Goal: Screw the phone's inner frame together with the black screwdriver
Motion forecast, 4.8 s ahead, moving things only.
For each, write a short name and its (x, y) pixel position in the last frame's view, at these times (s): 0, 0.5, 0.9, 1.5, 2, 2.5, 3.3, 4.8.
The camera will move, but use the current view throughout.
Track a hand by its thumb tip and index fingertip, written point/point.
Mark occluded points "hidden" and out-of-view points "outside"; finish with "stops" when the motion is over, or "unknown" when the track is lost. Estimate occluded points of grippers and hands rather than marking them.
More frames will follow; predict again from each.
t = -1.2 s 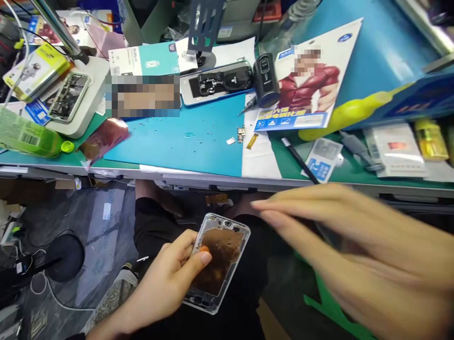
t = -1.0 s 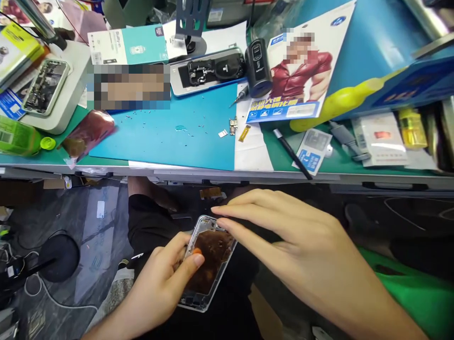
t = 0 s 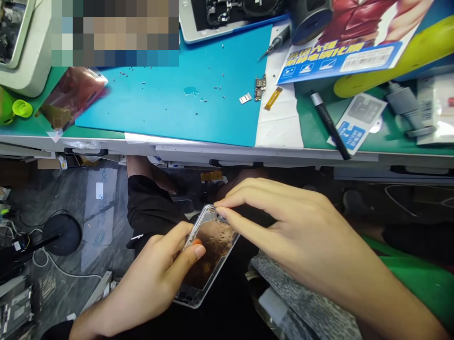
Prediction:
phone inner frame with copper sheet: (206, 256) (208, 258) (205, 259) (203, 256) (206, 256) (203, 252) (201, 248) (202, 246)
left hand: (203, 244)/(203, 256) (204, 245)/(201, 262) (204, 245)/(202, 258) (203, 243)/(201, 256) (202, 244)/(198, 258) (197, 243)/(196, 256) stops
right hand: (230, 207)/(225, 218) (230, 209)/(227, 222) (229, 208)/(227, 222) (228, 209)/(226, 222) (228, 211)/(228, 225) (224, 209)/(228, 222) (219, 206)/(220, 219) (217, 207)/(219, 220)

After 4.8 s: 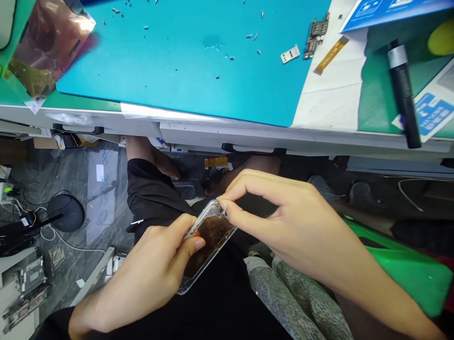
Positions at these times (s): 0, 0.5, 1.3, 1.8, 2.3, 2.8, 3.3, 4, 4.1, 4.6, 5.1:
phone inner frame with copper sheet: (208, 243) (212, 243) (216, 247) (216, 248) (215, 249) (215, 250) (220, 249) stops
left hand: (198, 236)/(198, 250) (200, 239)/(201, 249) (203, 242)/(203, 254) (201, 243)/(201, 254) (202, 243)/(200, 256) (204, 245)/(205, 257) (207, 245)/(207, 255) (206, 238)/(207, 251) stops
right hand: (227, 199)/(230, 216) (228, 203)/(232, 215) (233, 206)/(241, 220) (225, 205)/(235, 220) (227, 206)/(235, 222) (227, 206)/(235, 218) (230, 208)/(241, 222) (226, 204)/(233, 213) (225, 204)/(232, 214) (228, 211)/(238, 217) (227, 205)/(236, 217)

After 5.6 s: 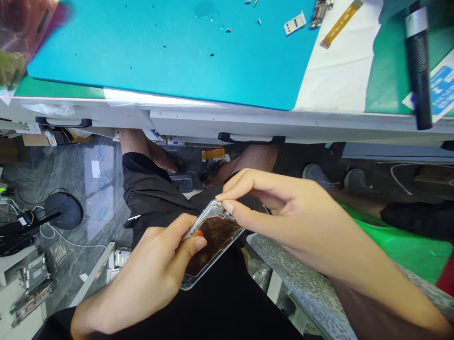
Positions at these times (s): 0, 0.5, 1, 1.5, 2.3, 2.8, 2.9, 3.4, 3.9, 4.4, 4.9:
phone inner frame with copper sheet: (212, 242) (212, 242) (212, 245) (204, 243) (199, 236) (200, 234) (200, 235) (201, 233) (201, 234) (202, 234) (198, 234)
left hand: (200, 236)/(199, 249) (198, 238)/(197, 250) (198, 238)/(199, 248) (197, 234)/(195, 245) (189, 228)/(187, 243) (188, 230)/(186, 243) (189, 230)/(187, 244) (190, 230)/(188, 243) (190, 229)/(189, 241) (191, 230)/(189, 242) (190, 225)/(188, 238)
right hand: (219, 200)/(229, 211) (225, 202)/(232, 212) (226, 206)/(233, 217) (235, 202)/(228, 206) (223, 190)/(219, 203) (224, 190)/(218, 205) (222, 192)/(218, 205) (221, 192)/(217, 206) (221, 190)/(217, 204) stops

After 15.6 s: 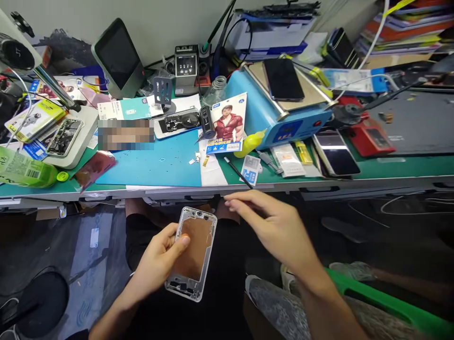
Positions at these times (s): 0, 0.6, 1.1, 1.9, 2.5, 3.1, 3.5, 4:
phone inner frame with copper sheet: (192, 253) (198, 254) (196, 260) (160, 229) (170, 216) (163, 231) (156, 244) (169, 220)
black handheld device: (207, 123) (207, 123) (207, 123) (207, 123) (207, 123) (207, 123) (210, 121) (265, 153)
left hand: (190, 235)/(194, 236) (197, 239)/(199, 242) (199, 243)/(198, 250) (162, 212)/(165, 209) (170, 201)/(167, 196) (157, 213)/(163, 209) (150, 225)/(160, 221) (165, 205)/(169, 200)
right hand: (230, 205)/(224, 203) (224, 220)/(219, 226) (224, 225)/(223, 234) (290, 171)/(286, 163) (317, 175)/(312, 169) (201, 104)/(210, 109) (194, 110)/(201, 113) (254, 133)/(247, 139)

